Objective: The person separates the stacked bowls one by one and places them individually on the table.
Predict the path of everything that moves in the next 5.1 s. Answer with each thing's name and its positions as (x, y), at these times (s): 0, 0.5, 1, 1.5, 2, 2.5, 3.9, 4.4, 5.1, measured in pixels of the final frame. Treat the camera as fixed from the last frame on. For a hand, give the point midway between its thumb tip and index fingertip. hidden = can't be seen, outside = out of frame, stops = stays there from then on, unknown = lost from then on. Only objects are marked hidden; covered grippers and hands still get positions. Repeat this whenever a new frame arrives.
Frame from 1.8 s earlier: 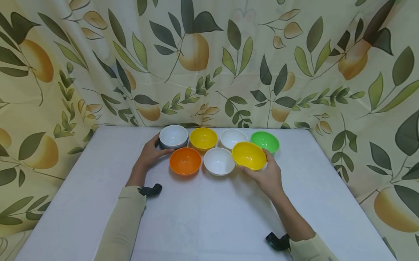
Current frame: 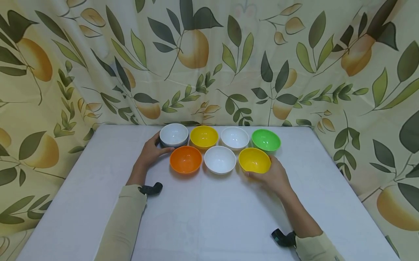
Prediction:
white bowl: (174, 135) (174, 135) (174, 135) (174, 135) (174, 135) (174, 135) (172, 134) (172, 131) (186, 126)
right hand: (262, 162) (263, 160) (253, 151) (225, 139) (201, 129) (187, 127) (183, 138) (180, 132) (195, 127)

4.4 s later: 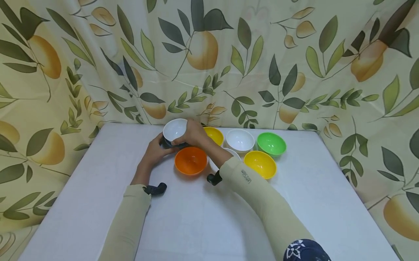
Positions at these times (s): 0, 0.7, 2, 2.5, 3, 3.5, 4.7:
white bowl: (177, 131) (192, 127) (222, 147) (241, 150) (263, 156) (280, 162) (294, 170)
right hand: (186, 133) (201, 128) (231, 146) (251, 150) (271, 156) (288, 162) (305, 172)

